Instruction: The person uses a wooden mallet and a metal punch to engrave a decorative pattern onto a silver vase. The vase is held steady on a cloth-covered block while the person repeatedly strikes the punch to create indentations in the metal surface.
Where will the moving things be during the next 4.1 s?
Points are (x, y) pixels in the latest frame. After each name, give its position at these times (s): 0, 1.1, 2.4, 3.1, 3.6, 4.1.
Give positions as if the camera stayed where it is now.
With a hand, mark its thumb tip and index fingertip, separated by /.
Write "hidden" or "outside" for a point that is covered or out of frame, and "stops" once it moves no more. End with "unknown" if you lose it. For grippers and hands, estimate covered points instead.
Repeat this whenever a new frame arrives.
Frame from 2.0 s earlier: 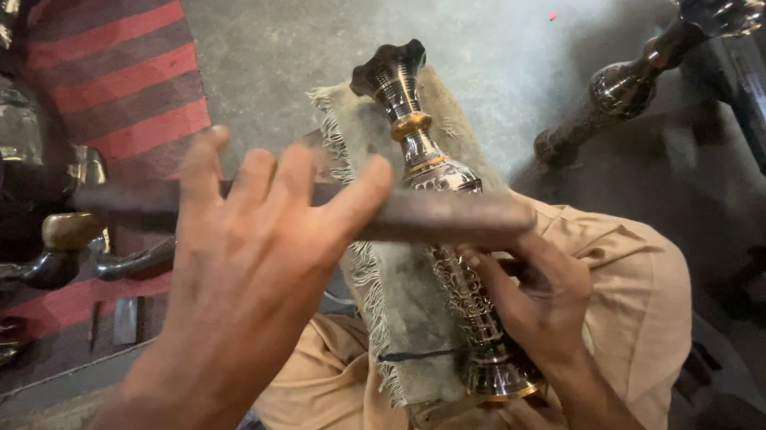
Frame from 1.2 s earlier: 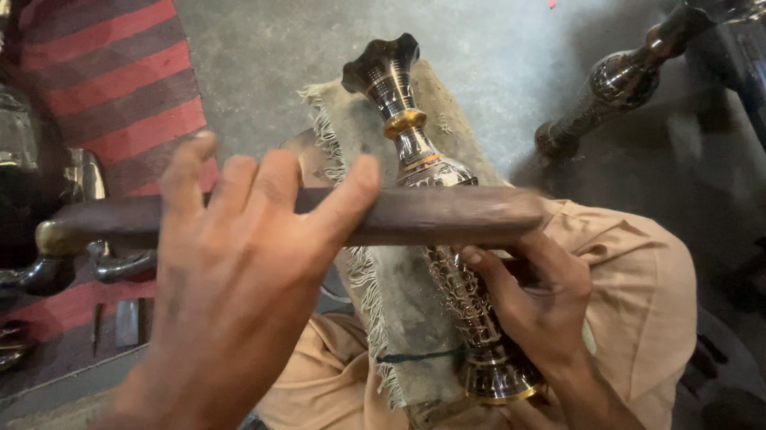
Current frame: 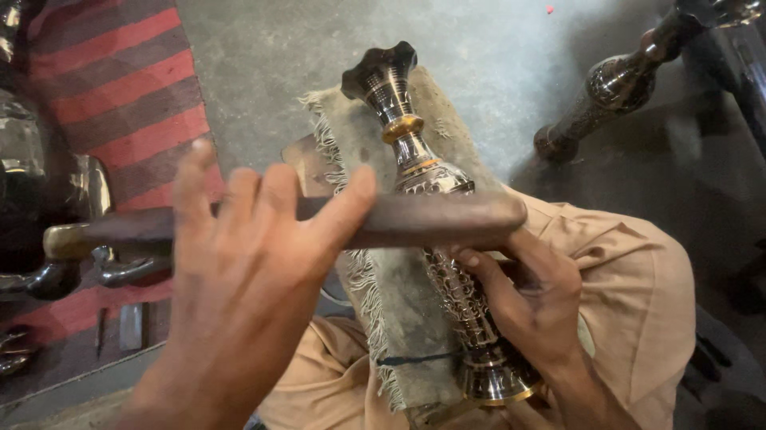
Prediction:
dark wooden mallet stick: (305, 223) (324, 270) (315, 271) (304, 276) (280, 273) (301, 268)
left hand: (319, 227)/(362, 163) (308, 306)/(304, 224) (313, 292)/(276, 219) (296, 273)/(310, 223) (276, 263)/(305, 223) (298, 272)/(296, 215)
right hand: (470, 255)/(470, 233) (463, 269)/(472, 238) (468, 261)/(473, 239) (475, 263)/(476, 243) (462, 264)/(460, 240) (467, 264)/(457, 240)

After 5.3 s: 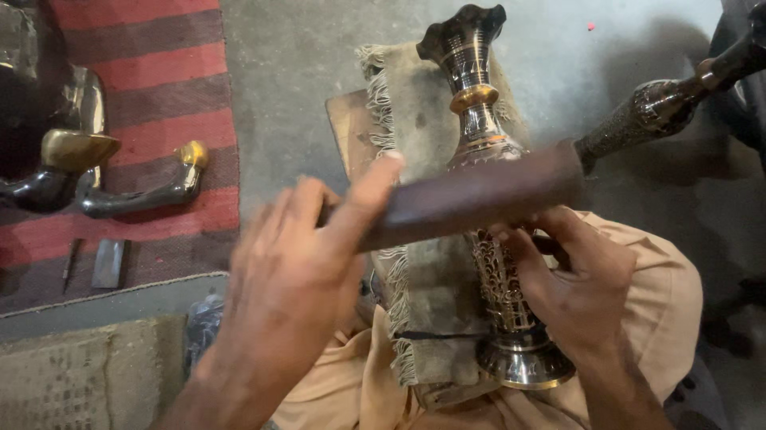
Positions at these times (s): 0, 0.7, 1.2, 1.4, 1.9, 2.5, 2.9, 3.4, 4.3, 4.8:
dark wooden mallet stick: (383, 219) (380, 222) (362, 214) (360, 208) (385, 202) (370, 196) (372, 197) (375, 228) (394, 181) (389, 179)
left hand: (345, 237)/(391, 166) (346, 255)/(373, 170) (349, 217)/(392, 147) (348, 207)/(389, 143) (367, 211)/(390, 149) (359, 198)/(400, 139) (346, 200)/(397, 145) (403, 280)/(379, 232) (371, 213)/(416, 120) (359, 187)/(404, 115)
right hand: (505, 228)/(511, 205) (509, 223)/(517, 197) (509, 224)/(515, 204) (514, 225)/(517, 207) (517, 221)/(518, 200) (516, 224)/(509, 197) (514, 221)/(512, 204) (516, 201)/(514, 168) (506, 207)/(509, 176) (510, 202)/(507, 179)

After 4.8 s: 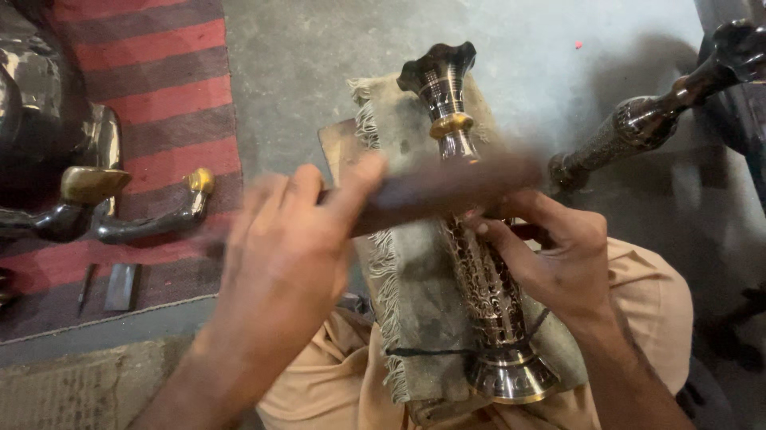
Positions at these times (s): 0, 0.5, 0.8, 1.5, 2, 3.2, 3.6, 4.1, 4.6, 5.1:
dark wooden mallet stick: (365, 209) (359, 205) (360, 203) (348, 194) (329, 200) (362, 224) (357, 217) (373, 211) (356, 208) (367, 186)
left hand: (340, 216)/(374, 153) (345, 220)/(370, 151) (336, 207)/(372, 146) (330, 211)/(369, 139) (311, 217)/(351, 143) (351, 249)/(370, 176) (345, 238)/(364, 170) (348, 224)/(373, 165) (345, 229)/(372, 159) (344, 226)/(358, 145)

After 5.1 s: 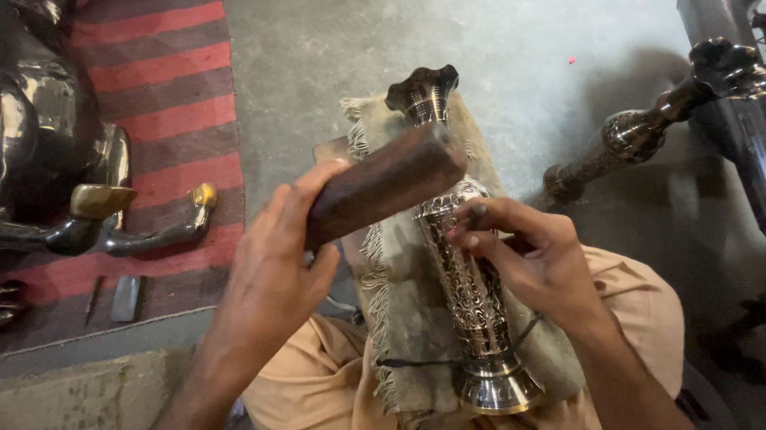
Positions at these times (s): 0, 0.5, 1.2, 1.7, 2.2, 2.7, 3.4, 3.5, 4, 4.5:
dark wooden mallet stick: (347, 203) (345, 189) (331, 270) (367, 239) (365, 242) (356, 235) (360, 223) (355, 228) stops
small metal punch: (469, 220) (461, 220) (472, 234) hidden hidden hidden (469, 235) (468, 235) (463, 233) (457, 231)
left hand: (328, 240)/(336, 167) (317, 242)/(340, 174) (378, 301)/(352, 256) (352, 272)/(369, 195) (337, 263)/(364, 196) (341, 253)/(364, 191) (347, 249)/(359, 181) (335, 247)/(365, 182) (331, 253)/(356, 181) (337, 261)/(346, 189)
right hand: (472, 238)/(458, 212) (468, 244)/(457, 215) (473, 259)/(462, 225) (474, 255)/(463, 228) (475, 258)/(465, 233) (475, 258)/(462, 235) (478, 257)/(462, 231) (477, 258)/(467, 236) (473, 247)/(458, 231) (467, 254)/(449, 231)

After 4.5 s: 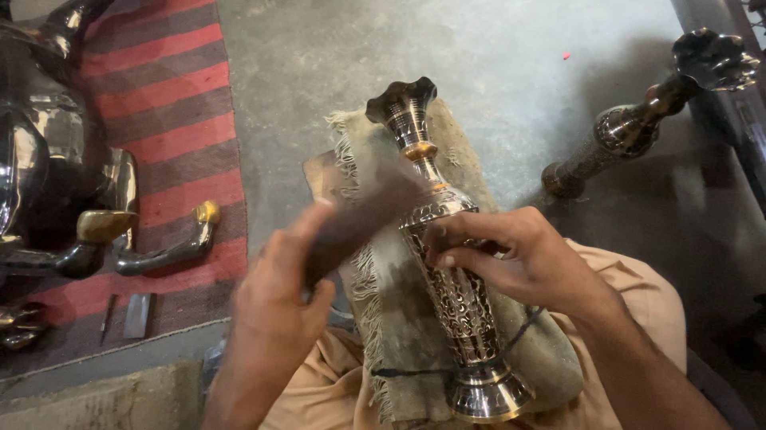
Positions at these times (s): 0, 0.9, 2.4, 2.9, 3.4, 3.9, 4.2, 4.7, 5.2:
dark wooden mallet stick: (335, 241) (349, 263) (341, 245) (349, 237) (356, 229) (345, 222) (333, 238) (330, 252) (372, 243)
small metal punch: (436, 240) (464, 250) hidden (455, 260) (461, 242) (453, 249) (483, 247) (473, 260) (471, 261)
left hand: (321, 275)/(323, 206) (347, 312)/(329, 254) (328, 258)/(364, 197) (330, 256)/(361, 186) (330, 266)/(353, 189) (339, 262)/(358, 176) (326, 288)/(322, 218) (364, 298)/(333, 239) (344, 266)/(382, 195)
right hand: (446, 263)/(427, 241) (467, 277)/(457, 242) (466, 279)/(457, 259) (467, 276)/(454, 255) (469, 267)/(454, 247) (462, 271)/(447, 249) (482, 264)/(469, 237) (473, 282)/(467, 251) (472, 283)/(467, 253)

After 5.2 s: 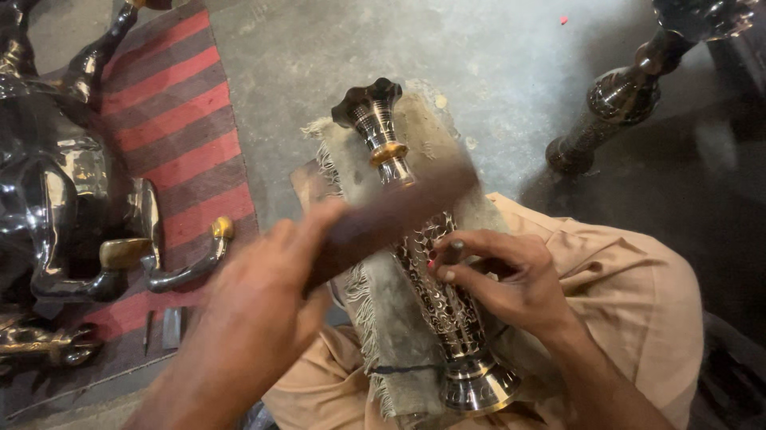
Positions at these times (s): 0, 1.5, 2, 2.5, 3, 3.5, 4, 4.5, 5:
dark wooden mallet stick: (335, 248) (324, 240) (309, 246) (306, 246) (303, 284) (350, 265) (334, 246) (312, 256) (328, 246)
small metal punch: (449, 253) (443, 256) (442, 258) (456, 256) (470, 254) (461, 267) stops
left hand: (312, 273)/(337, 202) (311, 266)/(324, 198) (298, 262)/(325, 194) (295, 263)/(327, 190) (348, 312)/(315, 257) (332, 311)/(330, 256) (312, 274)/(360, 199) (292, 259)/(349, 210) (310, 264)/(353, 200)
right hand: (452, 275)/(444, 246) (453, 276)/(441, 253) (449, 275)/(436, 254) (444, 271)/(430, 256) (467, 273)/(457, 241) (455, 287)/(451, 265) (456, 287)/(454, 267) (457, 291)/(454, 266) (455, 290)/(451, 275)

